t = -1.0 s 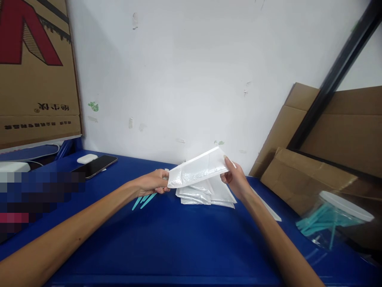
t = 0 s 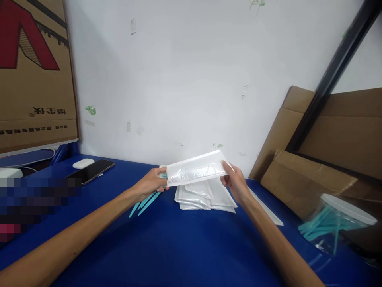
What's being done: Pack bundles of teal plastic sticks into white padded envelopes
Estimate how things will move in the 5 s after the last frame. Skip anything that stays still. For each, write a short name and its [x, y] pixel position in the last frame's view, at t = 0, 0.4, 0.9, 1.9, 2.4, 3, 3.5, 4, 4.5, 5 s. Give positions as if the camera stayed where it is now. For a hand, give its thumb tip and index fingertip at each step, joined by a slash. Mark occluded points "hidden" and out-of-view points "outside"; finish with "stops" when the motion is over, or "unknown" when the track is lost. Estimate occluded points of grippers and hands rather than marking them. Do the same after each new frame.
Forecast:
white padded envelope: [198, 169] [198, 172] [197, 175] [194, 167] [193, 168] [205, 168] [202, 174] [203, 177] [201, 172] [220, 161]
bundle of teal plastic sticks: [163, 175] hidden hidden hidden hidden hidden hidden hidden hidden [177, 163]
left hand: [175, 185]/[178, 174] [173, 192]/[177, 186] [177, 194]/[178, 192] [167, 181]/[172, 170] [175, 180]/[180, 175] [177, 181]/[182, 173] [171, 182]/[179, 175] [157, 177]/[169, 170] [160, 171]/[167, 170] [164, 170]/[161, 170]
right hand: [224, 162]/[221, 170] [223, 163]/[219, 170] [222, 163]/[219, 171] [223, 163]/[219, 167] [227, 163]/[223, 170] [210, 174]/[213, 191] [203, 180]/[210, 196] [202, 181]/[209, 198] [204, 178]/[208, 197] [231, 163]/[231, 179]

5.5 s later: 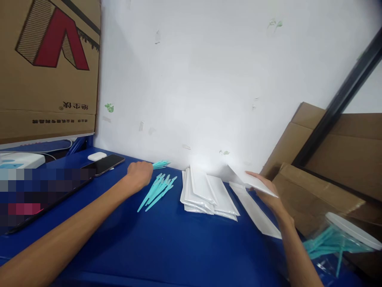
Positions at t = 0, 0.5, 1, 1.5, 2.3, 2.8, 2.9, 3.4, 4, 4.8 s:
white padded envelope: [249, 179] [262, 196] [249, 211] stops
white padded envelope: [222, 197] [222, 197] [222, 197] [224, 195] [238, 201] [223, 169] [218, 170] [212, 174] hidden [221, 180]
bundle of teal plastic sticks: [159, 165] [155, 177] [152, 177] hidden hidden hidden hidden hidden hidden hidden
left hand: [146, 174]/[146, 175] [142, 192]/[141, 194] [154, 181]/[143, 186] unknown
right hand: [250, 181]/[246, 176] [264, 202]/[257, 192] [275, 211]/[260, 202] [221, 192]/[227, 193] [222, 199]/[212, 193] [250, 168]/[230, 171] [240, 170]/[229, 171] [232, 173]/[227, 174] [241, 172]/[232, 175] [233, 175]/[229, 182]

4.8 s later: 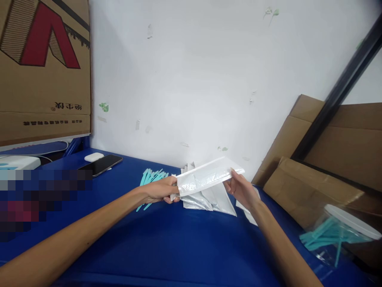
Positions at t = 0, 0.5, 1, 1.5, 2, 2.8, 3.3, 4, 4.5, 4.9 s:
white padded envelope: [207, 176] [206, 178] [206, 175] [208, 173] [211, 170] [223, 164] [220, 165] [209, 172] stops
bundle of teal plastic sticks: hidden hidden hidden hidden [181, 174] [163, 164] [169, 181] hidden hidden hidden
left hand: [185, 198]/[186, 193] [183, 201]/[185, 198] [190, 191]/[191, 187] [188, 182]/[190, 184] [180, 176]/[177, 183] [160, 169]/[148, 173] [169, 186]/[157, 190] [182, 186]/[183, 183] [180, 185]/[181, 185] [178, 187]/[179, 186]
right hand: [232, 171]/[228, 178] [230, 173]/[229, 181] [232, 170]/[230, 180] [232, 170]/[230, 178] [237, 168]/[235, 175] [244, 167]/[245, 170] [242, 166]/[240, 171] [234, 170]/[235, 179] [233, 170]/[233, 178] [232, 170]/[230, 177]

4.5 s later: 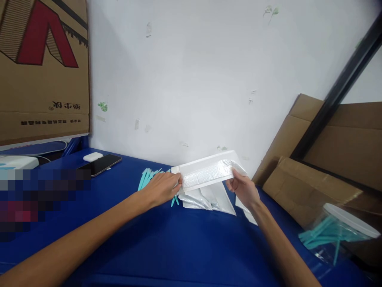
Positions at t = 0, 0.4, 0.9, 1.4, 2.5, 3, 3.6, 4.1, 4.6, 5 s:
white padded envelope: hidden hidden hidden [266, 162] [255, 189] [247, 187] [252, 194] [269, 204] stops
white padded envelope: [208, 195] [208, 195] [208, 195] [208, 195] [208, 195] [208, 195] [208, 195] [208, 195] [208, 195] [211, 183]
left hand: [179, 185]/[180, 185] [178, 186]/[179, 186] [180, 176]/[179, 178] [165, 152]/[165, 155] [178, 189]/[176, 191] [179, 192]/[175, 195] [177, 191]/[180, 188] [181, 182]/[185, 178] [183, 185]/[190, 179] [183, 183]/[189, 177]
right hand: [232, 169]/[232, 177] [232, 170]/[229, 176] [235, 168]/[231, 172] [284, 170]/[281, 168] [321, 185]/[300, 182] [261, 174]/[259, 179] [236, 191]/[241, 185] [218, 187]/[226, 195] [216, 180]/[216, 178] [206, 197]/[201, 178]

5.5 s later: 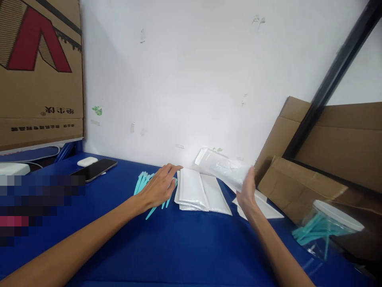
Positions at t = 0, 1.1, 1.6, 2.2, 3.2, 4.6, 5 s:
white padded envelope: [223, 168] [202, 176] [201, 175] [201, 177] [203, 178] [204, 176] [197, 170]
left hand: [175, 179]/[184, 168] [175, 176]/[175, 172] [178, 190]/[184, 179] [177, 194]/[180, 185] [187, 192]/[181, 198] [181, 183]/[183, 183] [172, 179]/[172, 178]
right hand: [249, 169]/[237, 162] [232, 168]/[219, 170] [231, 167]/[221, 166] [227, 171]/[218, 171] [229, 170]/[221, 170] [222, 173]/[223, 181] [219, 174]/[225, 181]

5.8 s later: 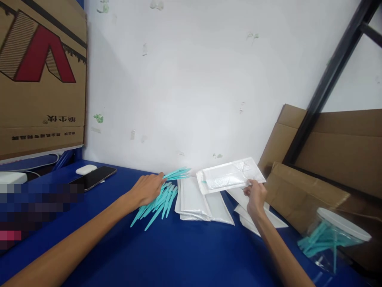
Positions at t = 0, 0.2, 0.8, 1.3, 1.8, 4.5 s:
white padded envelope: [230, 175] [231, 175] [225, 176] [208, 177] [203, 180] [256, 209]
bundle of teal plastic sticks: [175, 175] [170, 175] [167, 187] hidden hidden hidden
left hand: [165, 180]/[161, 184] [159, 180]/[156, 184] [162, 194]/[155, 196] [181, 190]/[179, 181] [177, 194]/[178, 191] [175, 190]/[169, 195]
right hand: [250, 180]/[250, 183] [250, 181]/[251, 183] [244, 180]/[246, 183] [230, 180]/[231, 184] [224, 182]/[229, 188] [273, 192]/[268, 193]

